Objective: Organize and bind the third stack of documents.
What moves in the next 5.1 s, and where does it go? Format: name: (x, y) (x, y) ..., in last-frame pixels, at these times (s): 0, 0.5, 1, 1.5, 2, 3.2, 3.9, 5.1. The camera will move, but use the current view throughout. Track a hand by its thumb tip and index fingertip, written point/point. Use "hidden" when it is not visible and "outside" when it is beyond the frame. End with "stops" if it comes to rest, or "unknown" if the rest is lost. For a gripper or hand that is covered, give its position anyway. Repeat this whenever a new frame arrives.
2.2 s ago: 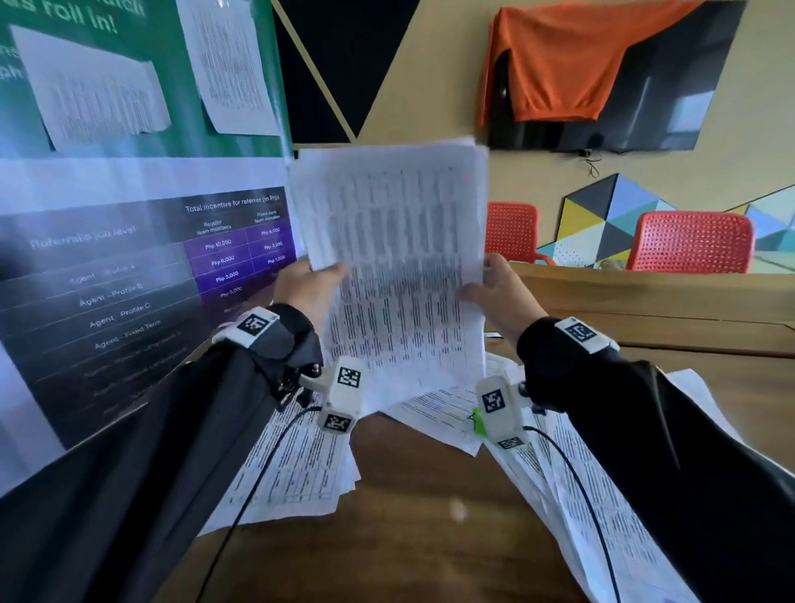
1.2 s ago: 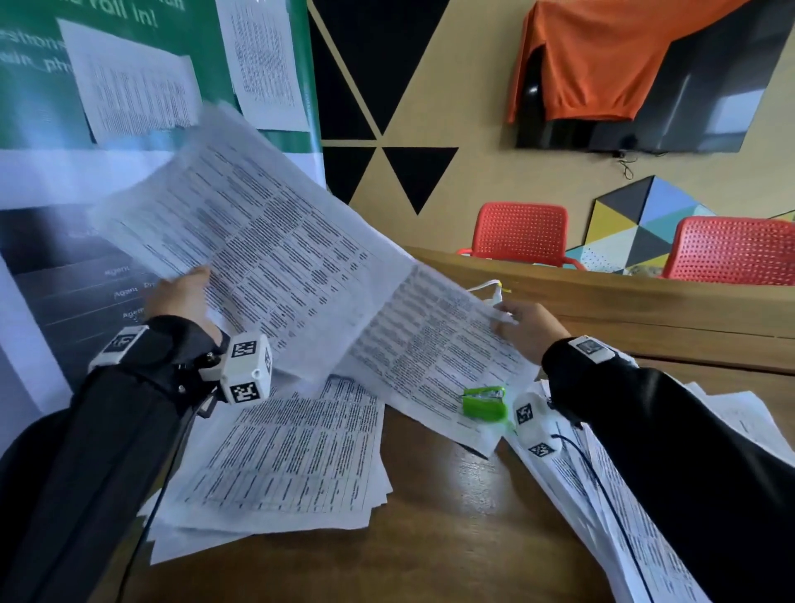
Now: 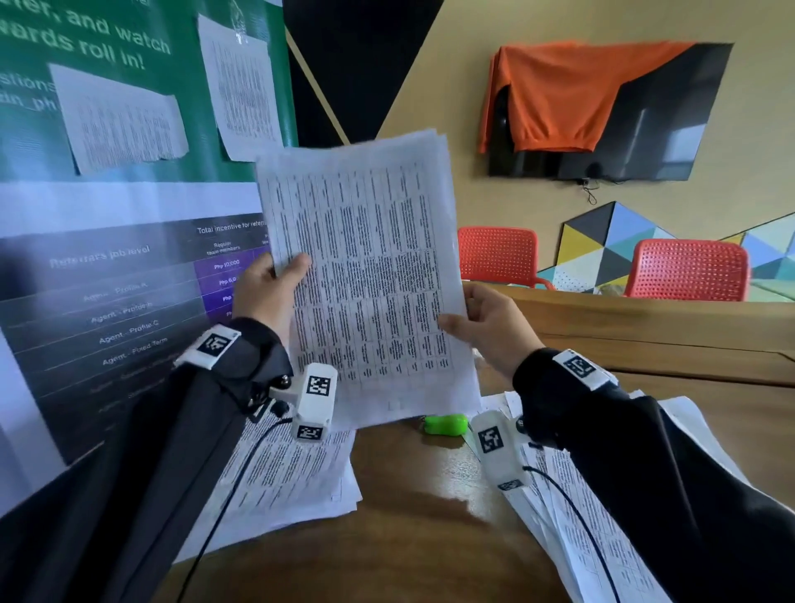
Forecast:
stack of printed papers: (366, 280) (307, 257) (336, 334) (309, 364) (367, 255) (326, 272) (342, 270) (352, 347)
small green stapler: (445, 424) (445, 424) (445, 424) (445, 424) (445, 424) (446, 350) (451, 364) (496, 361)
left hand: (308, 249)/(303, 258) (257, 279)/(252, 286) (227, 309)/(220, 295) (215, 363)/(217, 352) (231, 256)/(228, 278) (370, 341)/(372, 349) (387, 335)/(385, 353) (367, 375)/(375, 377)
right hand: (440, 319)/(442, 302) (410, 346)/(432, 328) (447, 338)/(432, 326) (412, 371)/(405, 354) (437, 290)/(437, 285) (463, 352)/(445, 352) (443, 360)/(435, 364) (477, 354)/(484, 355)

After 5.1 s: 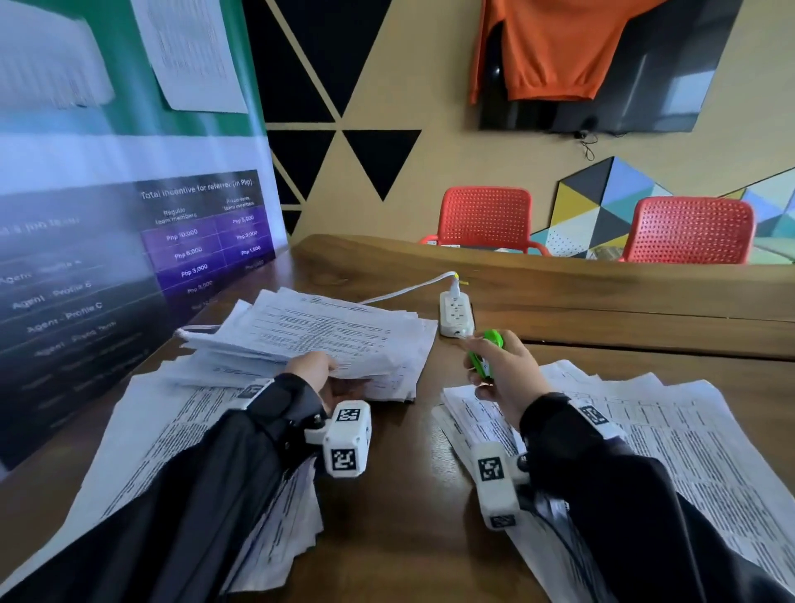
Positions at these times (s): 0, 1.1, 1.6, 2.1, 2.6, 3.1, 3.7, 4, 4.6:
stack of printed papers: (317, 333) (290, 351) stops
stack of printed papers: (161, 435) (154, 497) outside (272, 276) (482, 259) (451, 488) (453, 488) (437, 476) (430, 451)
small green stapler: (486, 352) (269, 471) (323, 436) (455, 320) (622, 299) (634, 334) (423, 359) (417, 375) (410, 364)
left hand: (336, 366)/(346, 367) (115, 432)/(80, 424) outside (209, 245)/(229, 224) (376, 285)/(357, 292) (373, 380)/(374, 395) (391, 399)/(397, 396) (387, 396)/(390, 396) (381, 376)/(389, 380)
right hand: (464, 339)/(473, 340) (263, 500)/(269, 461) (312, 466)/(322, 438) (392, 290)/(411, 285) (548, 277)/(554, 273) (594, 327)/(595, 297) (406, 344)/(414, 335) (395, 352)/(398, 360) (402, 380)/(394, 362)

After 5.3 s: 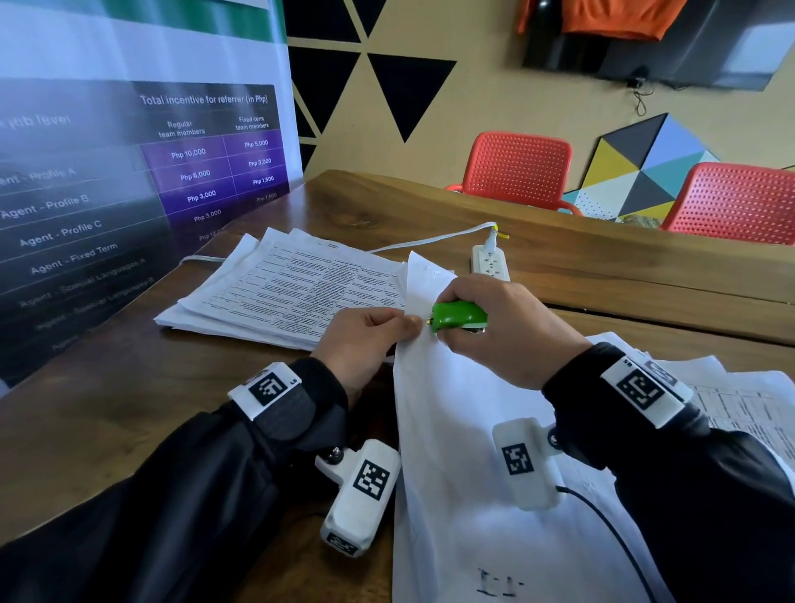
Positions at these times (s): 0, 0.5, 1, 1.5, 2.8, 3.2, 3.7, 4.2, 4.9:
left hand: (416, 323)/(423, 333) (423, 318)/(431, 323) (430, 320)/(435, 332) (423, 320)/(431, 326) (425, 329)/(427, 327) (423, 324)/(427, 324) (422, 326)/(426, 325) (424, 323)/(429, 322) (440, 322)/(421, 338)

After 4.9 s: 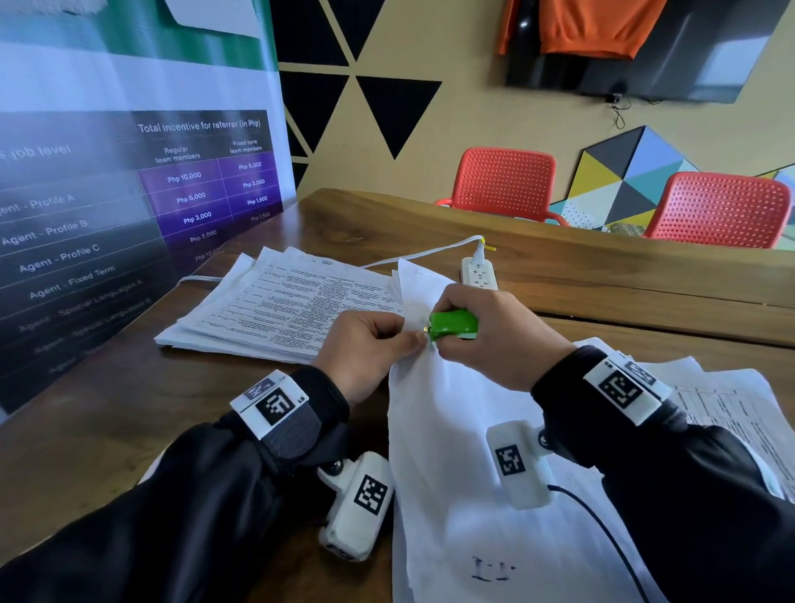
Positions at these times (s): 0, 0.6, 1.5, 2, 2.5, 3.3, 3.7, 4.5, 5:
stack of printed papers: (472, 429) (477, 430) (473, 411) (416, 239) (416, 304) (441, 372) (446, 379) (448, 378) (455, 382)
small green stapler: (452, 324) (453, 325) (450, 327) (511, 240) (532, 239) (433, 328) (436, 322) (457, 324) (455, 344)
left hand: (430, 332)/(413, 348) (431, 333)/(407, 354) (412, 335)/(418, 333) (365, 197)/(371, 201) (376, 288)/(384, 280) (396, 322)/(392, 329) (406, 314)/(401, 321) (401, 315)/(404, 326) (411, 323)/(404, 341)
right hand: (436, 343)/(437, 325) (440, 340)/(444, 327) (440, 346)/(423, 314) (477, 267)/(484, 220) (481, 256)/(486, 231) (419, 344)/(409, 324) (409, 341)/(418, 323) (418, 326)/(426, 332) (424, 323)/(431, 337)

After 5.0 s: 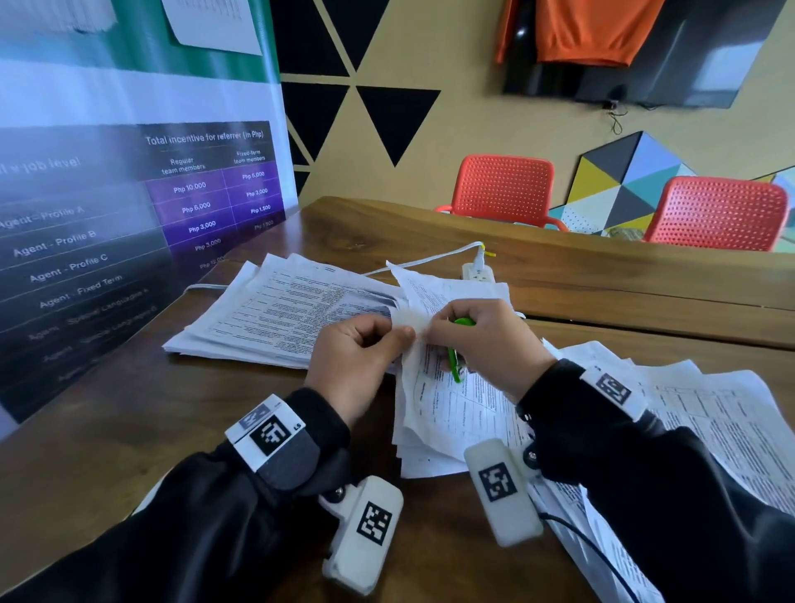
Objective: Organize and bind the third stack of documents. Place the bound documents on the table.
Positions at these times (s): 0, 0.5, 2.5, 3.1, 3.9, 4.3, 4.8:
stack of printed papers: (457, 385) (432, 381) (432, 381) (451, 376) (442, 201) (425, 263) (423, 258)
small green stapler: (457, 348) (469, 351) hidden (620, 451) (620, 451) (620, 451) hidden
left hand: (414, 328)/(407, 346) (415, 325)/(416, 331) unknown
right hand: (426, 328)/(433, 342) (424, 316)/(428, 326) unknown

